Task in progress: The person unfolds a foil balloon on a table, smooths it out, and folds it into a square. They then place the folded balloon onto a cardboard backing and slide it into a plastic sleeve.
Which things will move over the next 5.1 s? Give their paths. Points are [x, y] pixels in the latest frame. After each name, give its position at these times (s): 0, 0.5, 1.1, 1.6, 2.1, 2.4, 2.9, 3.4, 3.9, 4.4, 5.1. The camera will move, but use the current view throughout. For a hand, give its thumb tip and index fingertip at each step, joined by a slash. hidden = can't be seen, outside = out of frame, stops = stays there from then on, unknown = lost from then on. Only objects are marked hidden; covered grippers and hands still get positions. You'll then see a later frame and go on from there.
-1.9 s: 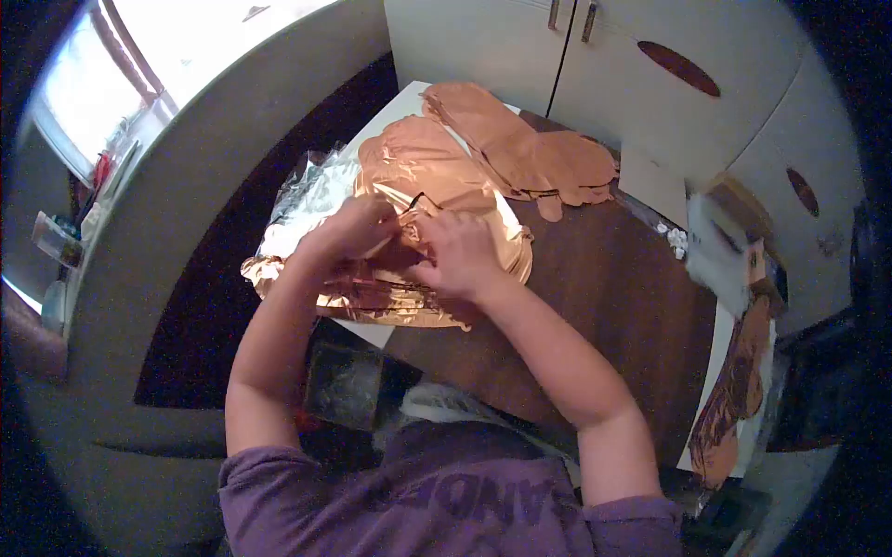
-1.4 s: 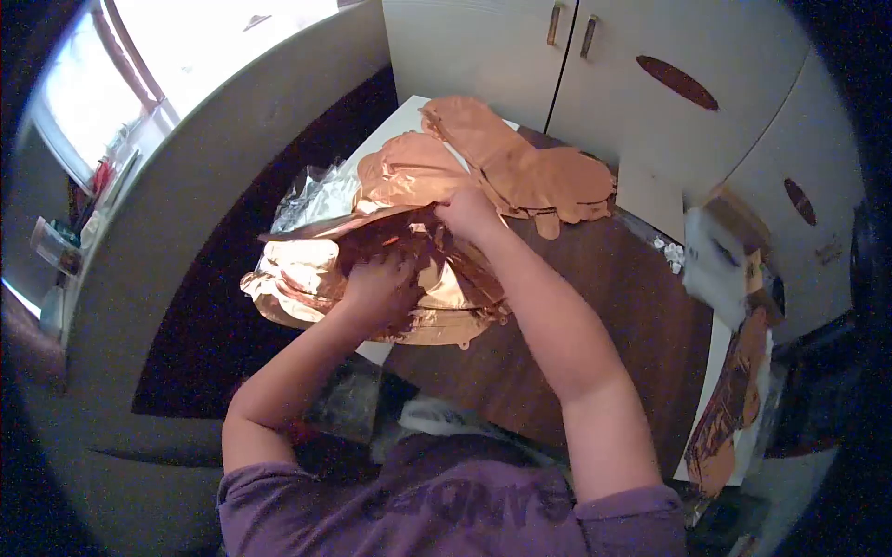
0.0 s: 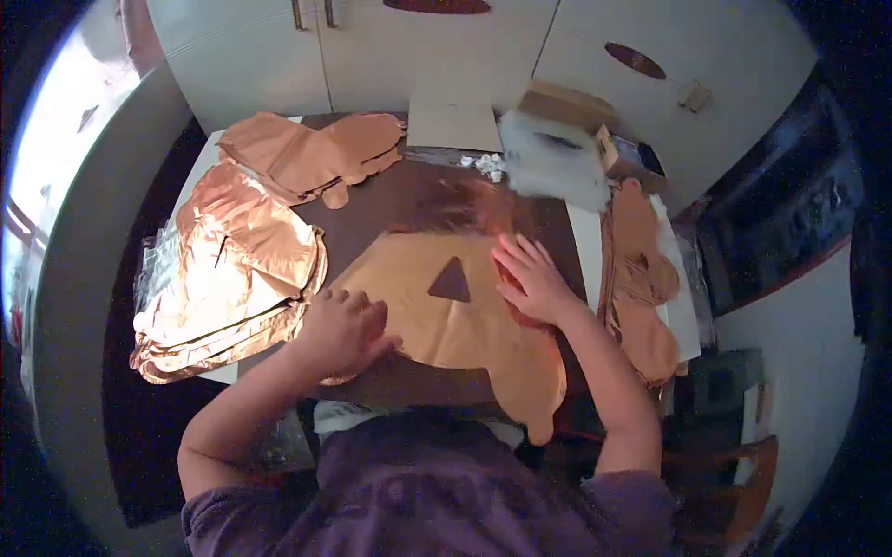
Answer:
rose-gold letter A foil balloon: [446, 309] [378, 302] stops
rose-gold letter F foil balloon: [641, 278] [632, 276] [631, 282] [773, 411] [603, 256] [469, 267] [461, 284] [470, 289] stops
left hand: [388, 348]/[379, 317] [417, 286]/[427, 249] [594, 264]/[605, 246] [609, 314]/[619, 260] [427, 295]/[434, 251] [365, 334]/[366, 286] [368, 333]/[367, 286] [315, 212]/[317, 189] [349, 185]/[353, 179] [344, 147]/[341, 159] [338, 160]/[336, 164]
right hand: [500, 289]/[498, 255] [624, 220]/[630, 225] [646, 225]/[646, 228] [797, 380]/[796, 377] [585, 190]/[583, 195] [435, 206]/[448, 204] [423, 258]/[430, 224] [368, 188]/[363, 172] [362, 168]/[363, 164] [364, 184]/[358, 173] [338, 142]/[344, 138]

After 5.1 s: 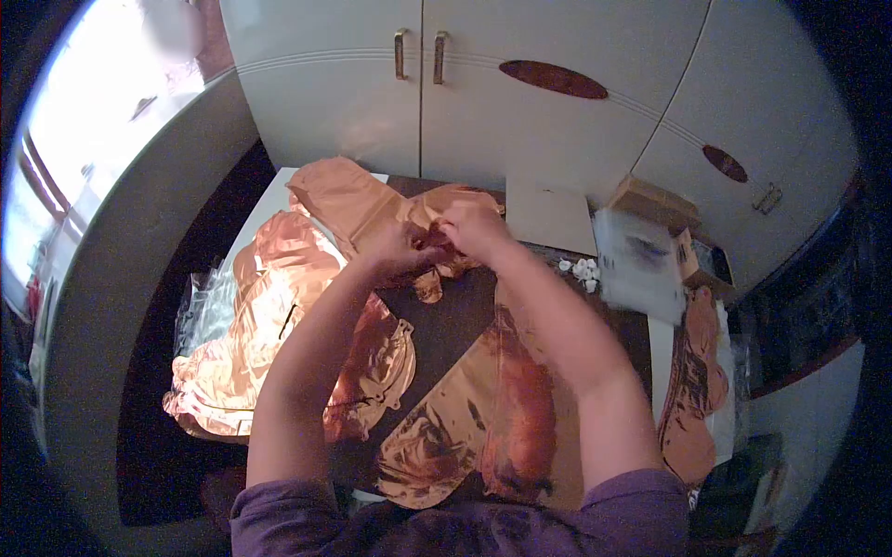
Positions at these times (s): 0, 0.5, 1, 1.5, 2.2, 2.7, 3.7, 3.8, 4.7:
rose-gold letter F foil balloon: [537, 383] [537, 383] [537, 383] [537, 383] [537, 383] [537, 383] [537, 383] [537, 383] [526, 348]
rose-gold letter L foil balloon: [394, 213] [385, 160] [428, 68] [574, 337] [554, 430] [551, 446] [556, 451] stops
left hand: [439, 250]/[433, 250] [378, 144]/[367, 146] [365, 41]/[365, 34] [504, 484]/[537, 467] [487, 464]/[506, 424] [492, 444]/[506, 411] [536, 458]/[549, 443] [537, 458]/[550, 442] [532, 448]/[562, 434]
right hand: [439, 226]/[445, 222] [429, 268]/[456, 222] [480, 173]/[551, 105] [648, 296]/[648, 291] [569, 503]/[570, 490] [561, 507]/[562, 495] [585, 504]/[568, 505] [579, 504]/[567, 506] [578, 498]/[585, 497]

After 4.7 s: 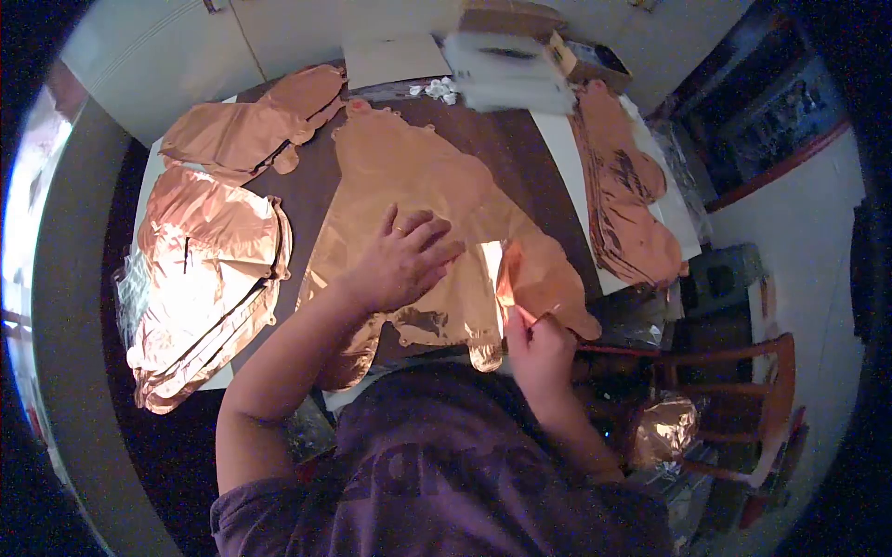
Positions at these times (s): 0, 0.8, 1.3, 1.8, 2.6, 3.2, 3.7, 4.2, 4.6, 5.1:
rose-gold letter L foil balloon: [467, 272] [440, 286] [440, 287] [443, 294] [432, 290] stops
left hand: [437, 272]/[460, 244] [416, 282]/[459, 236] [420, 267]/[457, 232] [453, 284]/[470, 247] [441, 273]/[444, 223] [435, 285]/[429, 238] [435, 284]/[428, 235] [392, 266]/[382, 212] [355, 296]/[337, 249] [423, 268]/[414, 205]
right hand: [511, 313]/[521, 311] [478, 295]/[476, 254] [476, 302]/[472, 252] [481, 306]/[478, 257] [497, 357]/[487, 324] [473, 173]/[488, 161] [453, 188]/[441, 159] [444, 202]/[435, 164] [443, 210]/[437, 168] [437, 210]/[431, 171]

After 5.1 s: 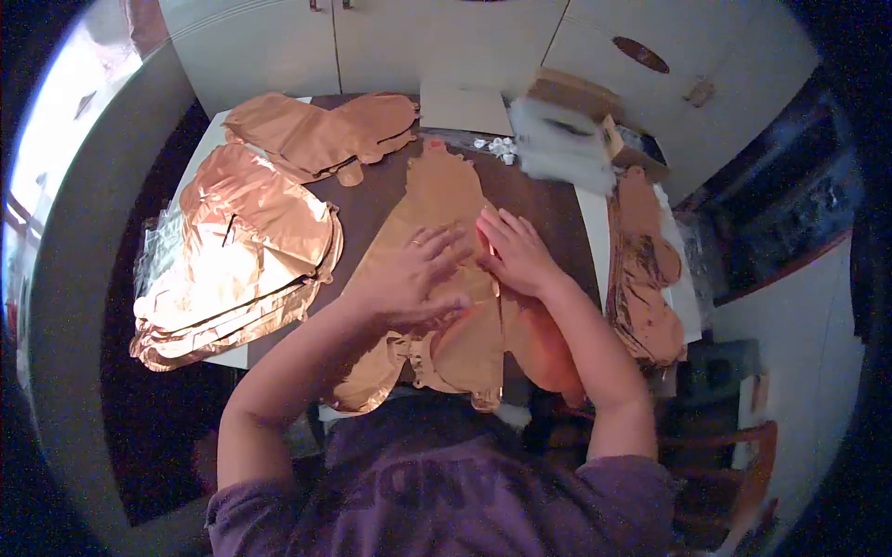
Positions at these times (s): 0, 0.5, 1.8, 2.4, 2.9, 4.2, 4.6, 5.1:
rose-gold letter A foil balloon: [390, 265] [390, 265] [440, 301] [437, 295] [439, 297] [443, 300] [445, 294] [437, 293]
rose-gold letter F foil balloon: [453, 230] [452, 227] [450, 206] [455, 204] [459, 202] [459, 190] stops
left hand: [465, 304]/[468, 248] [456, 317]/[465, 263] [447, 313]/[464, 260] [423, 272]/[419, 221] [424, 273]/[420, 221] [489, 240]/[494, 221] [395, 294]/[396, 269] [361, 374]/[357, 378]
right hand: [481, 257]/[483, 221] [559, 317]/[586, 306] [479, 279]/[487, 242] [481, 270]/[488, 231] [480, 306]/[488, 254] [465, 341]/[481, 288] [484, 312]/[492, 266] [485, 280]/[494, 237]

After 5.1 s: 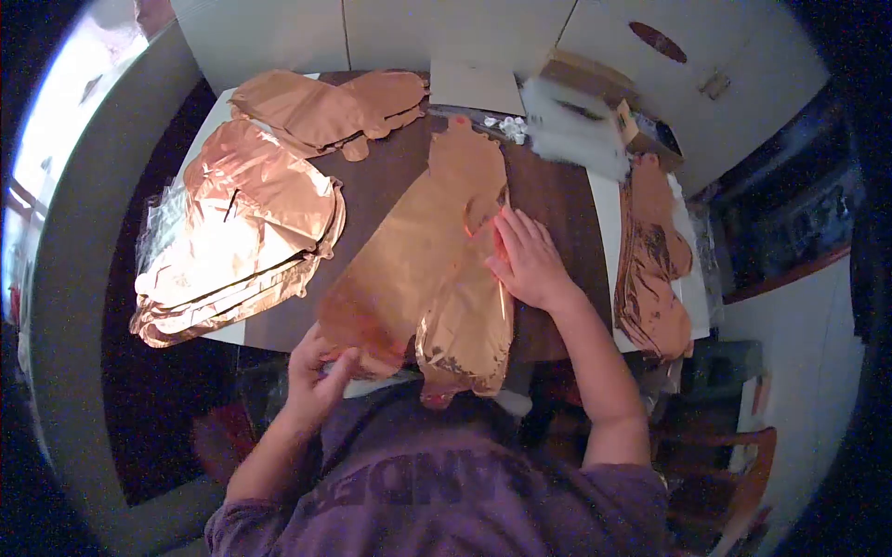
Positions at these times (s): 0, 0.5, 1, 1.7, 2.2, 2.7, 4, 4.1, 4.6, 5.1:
rose-gold letter A foil balloon: [439, 272] [461, 263] [465, 263] stops
left hand: [357, 353]/[353, 357] [451, 292]/[429, 240] [450, 284]/[442, 223] [451, 281]/[446, 227] [439, 271]/[452, 224] [440, 198]/[443, 160] [494, 285]/[491, 227] [511, 289]/[516, 250] [511, 211]/[510, 190] [472, 293]/[453, 231]
right hand: [490, 261]/[502, 217] [489, 258]/[498, 215] [493, 257]/[500, 215] [438, 332]/[436, 304] [421, 347]/[425, 300] [413, 367]/[425, 316] [477, 332]/[494, 275] [476, 334]/[492, 278] [476, 332]/[495, 276] [505, 276]/[515, 230]

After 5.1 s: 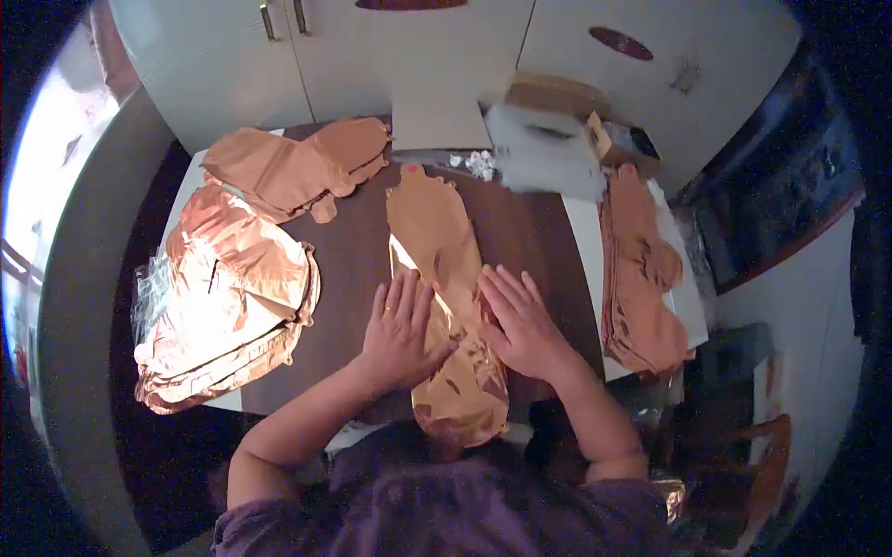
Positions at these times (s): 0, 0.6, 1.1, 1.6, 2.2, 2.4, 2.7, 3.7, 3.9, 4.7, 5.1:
rose-gold letter A foil balloon: [450, 309] [453, 300] [453, 300] [453, 300] [453, 300] [453, 300] [455, 370] [453, 342] [457, 332] [472, 333] hidden
rose-gold letter F foil balloon: [425, 212] [431, 208] [431, 208] [431, 208] [431, 208] [431, 208] [439, 222] [461, 241] [464, 241] [476, 238] [478, 232]
printed FALL cardboard backing card: [439, 125] [434, 123] [435, 120] [488, 145] [442, 286] [443, 297] [447, 309] [458, 326] [458, 326] [473, 317] [483, 328]
left hand: [451, 345]/[425, 286] [453, 339]/[430, 279] [453, 340]/[436, 281] [447, 323]/[418, 268] [410, 330]/[414, 290] [396, 333]/[412, 297] [399, 345]/[424, 307] [413, 359]/[411, 320] [458, 417]/[475, 361] [455, 423]/[478, 362] [434, 449]/[443, 426]
right hand: [480, 328]/[486, 279] [459, 147]/[462, 143] [463, 144]/[463, 145] [512, 195]/[512, 193] [483, 428]/[482, 349] [496, 395]/[479, 360] [496, 398]/[484, 378] [489, 356]/[495, 316] [492, 361]/[489, 323] [525, 280]/[525, 274] [552, 296]/[549, 285]

